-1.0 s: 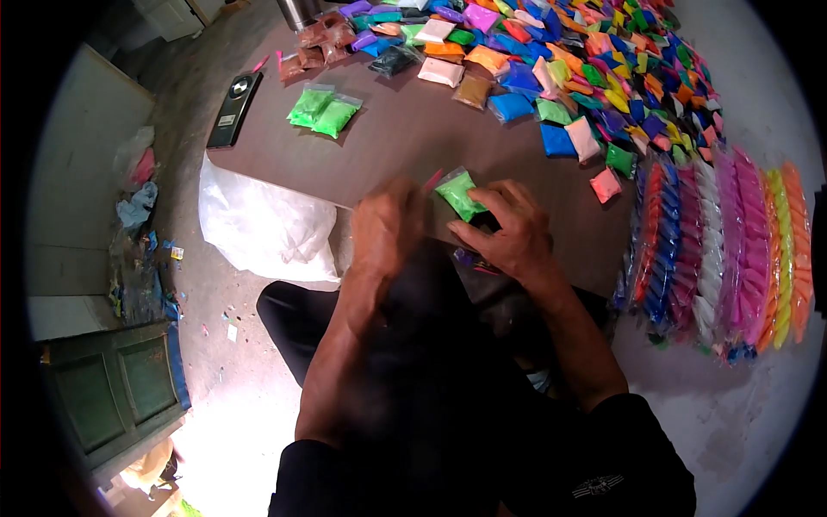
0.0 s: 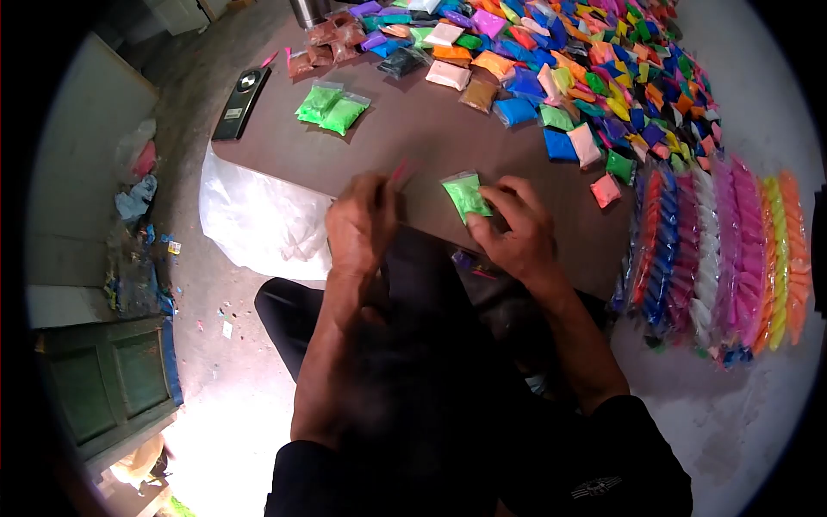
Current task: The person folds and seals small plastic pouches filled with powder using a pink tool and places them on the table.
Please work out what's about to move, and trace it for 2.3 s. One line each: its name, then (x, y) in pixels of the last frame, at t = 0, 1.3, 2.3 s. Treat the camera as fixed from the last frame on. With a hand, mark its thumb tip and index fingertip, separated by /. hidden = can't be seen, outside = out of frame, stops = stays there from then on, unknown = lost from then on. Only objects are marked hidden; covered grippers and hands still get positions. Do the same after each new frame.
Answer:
green powder pouch: (465, 196) (378, 135) (375, 120)
thin pink tool: (398, 173) (270, 128) (273, 127)
left hand: (387, 183)/(382, 182) (267, 141)/(265, 143) (269, 140)/(268, 141)
right hand: (474, 218)/(484, 193) (378, 155)/(379, 127) (508, 113)/(513, 99)

